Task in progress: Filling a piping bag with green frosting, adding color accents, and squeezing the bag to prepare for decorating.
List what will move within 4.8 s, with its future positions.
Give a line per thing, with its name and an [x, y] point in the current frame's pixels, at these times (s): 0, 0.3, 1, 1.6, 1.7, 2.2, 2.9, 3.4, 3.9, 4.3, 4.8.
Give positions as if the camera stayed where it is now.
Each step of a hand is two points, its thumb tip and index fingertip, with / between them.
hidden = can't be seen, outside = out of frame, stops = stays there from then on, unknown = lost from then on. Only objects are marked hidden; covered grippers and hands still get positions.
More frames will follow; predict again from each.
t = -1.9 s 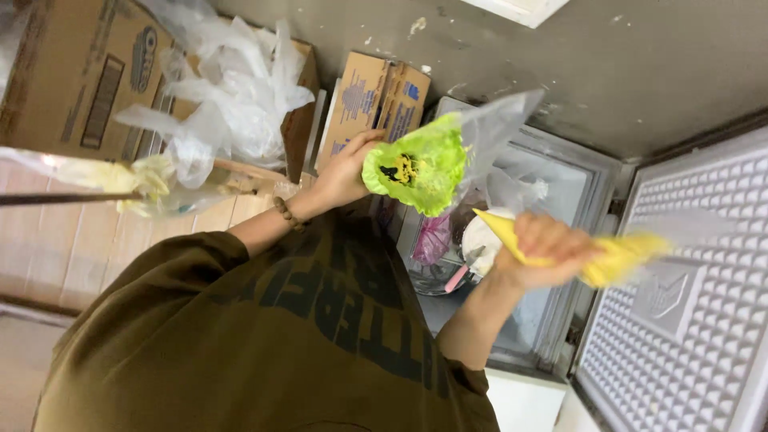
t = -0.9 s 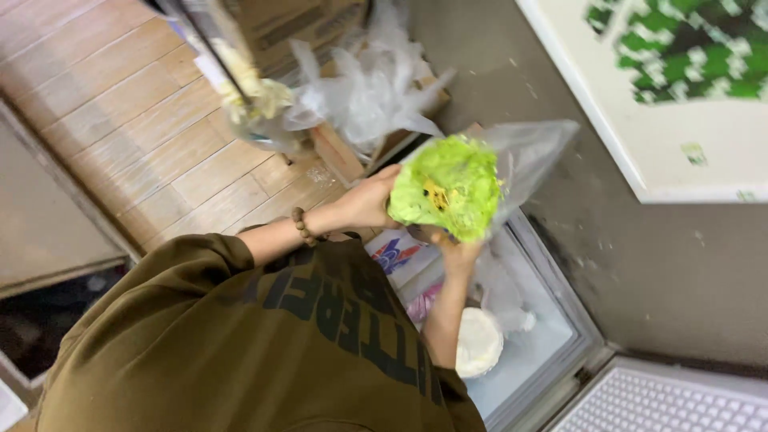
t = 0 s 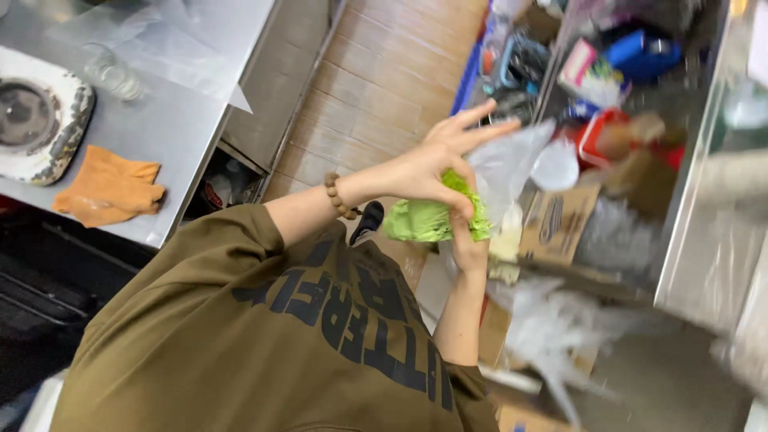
green frosting piping bag: [439, 217] [415, 222] [375, 171] [344, 116] [316, 105] [170, 91] [187, 33] [175, 61] [185, 94] [165, 47] [209, 48]
left hand: [461, 225]/[464, 201] [404, 223]/[404, 190] [276, 143]/[279, 119] [303, 187]/[273, 149] [319, 188]/[284, 146] [252, 127]/[192, 65] [262, 111]/[228, 79] [231, 97]/[191, 65] [209, 84]/[192, 54] [195, 98]/[156, 65] [290, 103]/[197, 21]
right hand: [454, 215]/[463, 191] [442, 210]/[435, 185] [421, 118]/[412, 149] [452, 29]/[412, 74] [405, 21]/[362, 56] [155, 49]/[97, 9] outside outside [191, 58]/[121, 48] [185, 13]/outside outside

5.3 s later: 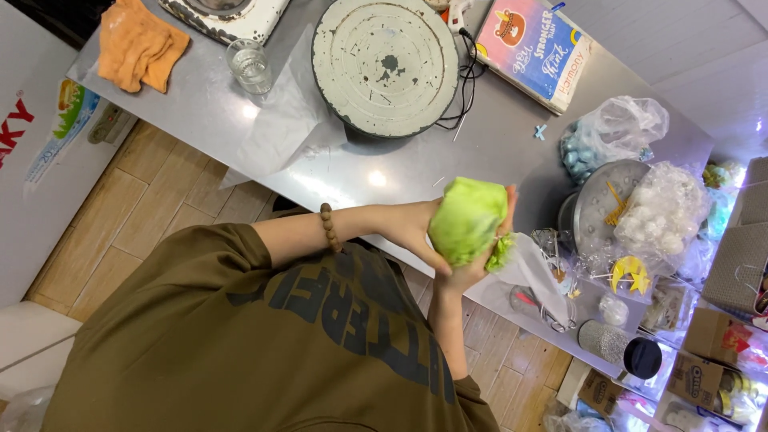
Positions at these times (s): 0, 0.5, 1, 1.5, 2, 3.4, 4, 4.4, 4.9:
green frosting piping bag: [467, 222] [480, 215] [478, 199] [486, 196] [474, 212] [449, 207] [476, 233] [471, 228] [471, 215]
left hand: [445, 269]/[480, 222] [428, 216]/[444, 203] [442, 200]/[463, 181] [449, 214]/[466, 190] [424, 249]/[440, 226] [445, 238]/[456, 202] [468, 291]/[481, 258] [440, 283]/[454, 222] [449, 256]/[478, 217]
right hand: [493, 230]/[515, 197] [547, 238]/[548, 195] [531, 215]/[536, 179] [546, 213]/[534, 178] [541, 214]/[532, 180] [487, 226]/[493, 183] [498, 227]/[503, 182] [489, 238]/[499, 200] [502, 236]/[523, 200]

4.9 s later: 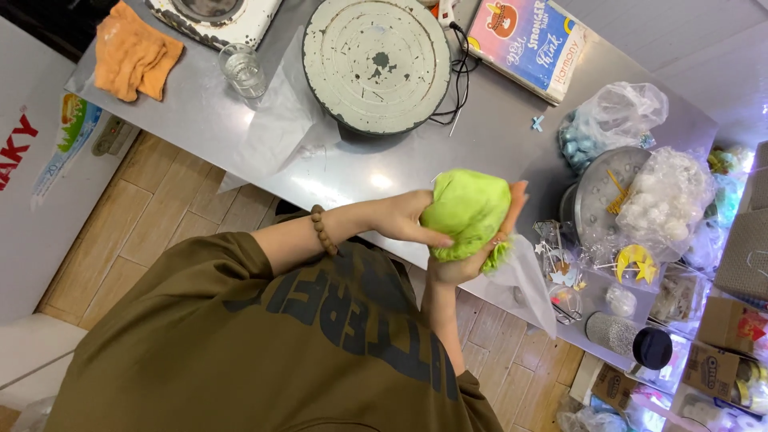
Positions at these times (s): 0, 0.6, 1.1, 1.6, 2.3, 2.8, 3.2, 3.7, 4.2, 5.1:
green frosting piping bag: [468, 211] [461, 217] [464, 212] [466, 227] [463, 219] [495, 227] [494, 224] [462, 212] [466, 221] [433, 241]
left hand: [446, 253]/[475, 213] [443, 258]/[474, 227] [448, 251]/[479, 225] [395, 252]/[408, 236] [435, 246]/[464, 185] [435, 202]/[440, 170] [435, 184]/[436, 180] [448, 228]/[455, 231] [427, 249]/[440, 229] [432, 236]/[433, 241]
right hand: [500, 231]/[520, 194] [501, 238]/[514, 201] [500, 229]/[516, 195] [562, 222]/[533, 228] [527, 205]/[494, 214] [601, 251]/[558, 260] [596, 263]/[553, 268] [517, 233]/[504, 192] [524, 214]/[542, 177] [492, 239]/[494, 194]

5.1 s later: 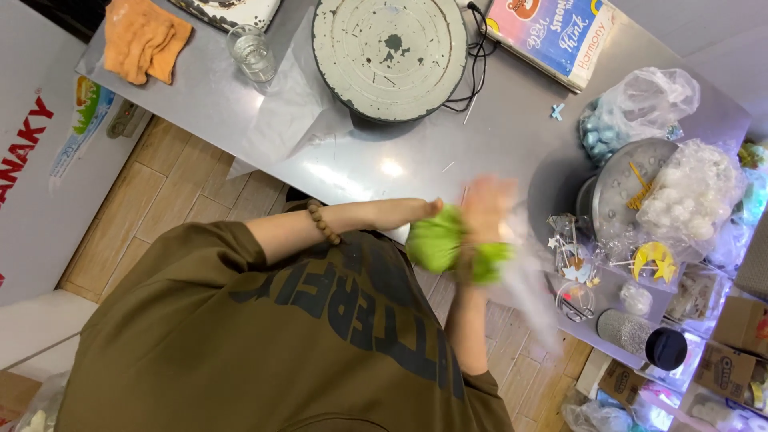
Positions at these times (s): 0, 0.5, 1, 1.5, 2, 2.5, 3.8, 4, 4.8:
green frosting piping bag: [439, 239] [446, 216] [498, 235] [515, 239] [509, 248] [494, 238] [498, 236] [506, 224] [485, 221]
left hand: [439, 232]/[440, 237] [441, 182]/[451, 179] [465, 290]/[478, 256] [476, 281]/[499, 264] [469, 301]/[500, 266] [469, 292]/[496, 249] [473, 280]/[504, 242] [477, 260]/[505, 238] [465, 277]/[469, 231]
right hand: [500, 239]/[504, 192] [471, 255]/[458, 211] [515, 235]/[533, 194] [510, 246]/[544, 217] [533, 230]/[531, 195] [508, 224]/[509, 185] [496, 243]/[506, 200] [493, 234]/[513, 216] [528, 258]/[545, 205]

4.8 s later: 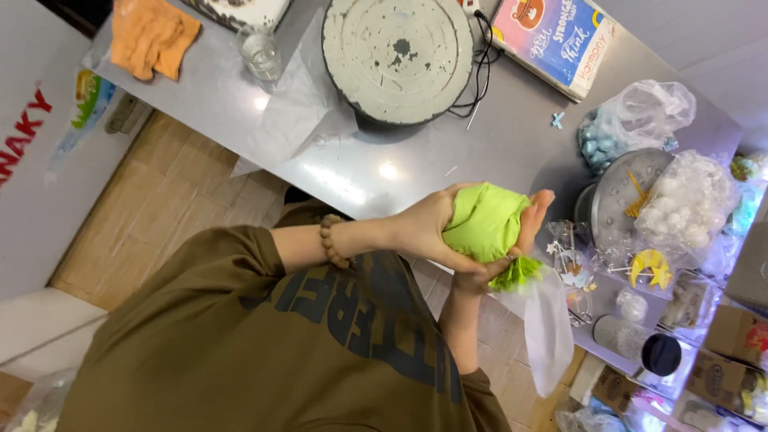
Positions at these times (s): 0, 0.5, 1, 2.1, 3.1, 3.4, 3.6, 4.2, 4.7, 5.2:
green frosting piping bag: [486, 222] [480, 214] [500, 209] [506, 208] [509, 243] [487, 238] [474, 221] [443, 233] [433, 184] [432, 169]
left hand: [466, 279]/[469, 232] [454, 203]/[468, 190] [463, 172]/[472, 161] [480, 236]/[504, 224] [425, 275]/[448, 260] [419, 219]/[445, 191] [448, 251]/[482, 190] [438, 219]/[451, 234] [423, 226]/[436, 158] [381, 178]/[391, 138]
right hand: [529, 259]/[546, 206] [531, 240]/[538, 196] [544, 258]/[544, 219] [538, 230]/[548, 190] [601, 228]/[575, 219] [585, 227]/[554, 247] [567, 214]/[537, 220] [522, 209]/[496, 238] [491, 173]/[471, 165] [546, 170]/[500, 196]

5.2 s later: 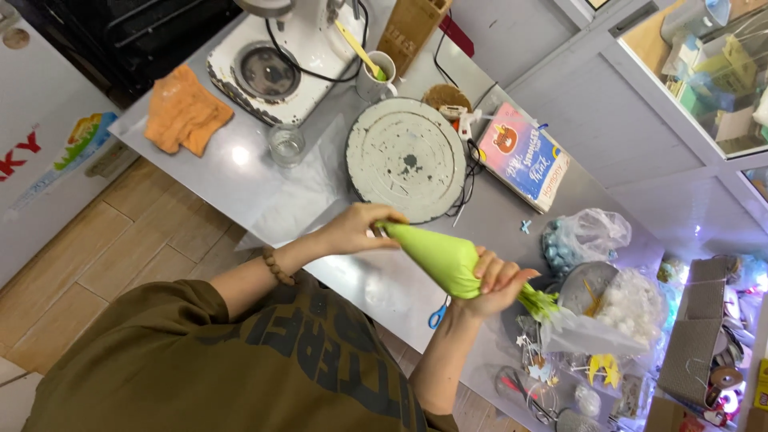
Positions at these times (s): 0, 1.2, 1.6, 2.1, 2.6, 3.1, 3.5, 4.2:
green frosting piping bag: [442, 258] [431, 247] [430, 258] [434, 259] [419, 254] [439, 257] [430, 267] [429, 248]
left hand: [398, 259]/[410, 226] [399, 292]/[421, 268] [395, 298]/[417, 271] [402, 279]/[440, 245] [394, 290]/[440, 244] [377, 286]/[403, 257] [386, 294]/[410, 266] [390, 241]/[403, 230]
right hand: [537, 274]/[497, 290] [449, 239]/[468, 213] [470, 253]/[461, 220] [465, 274]/[486, 237] [452, 279]/[475, 241] [492, 288]/[509, 252] [489, 261]/[501, 225] [472, 274]/[487, 242]

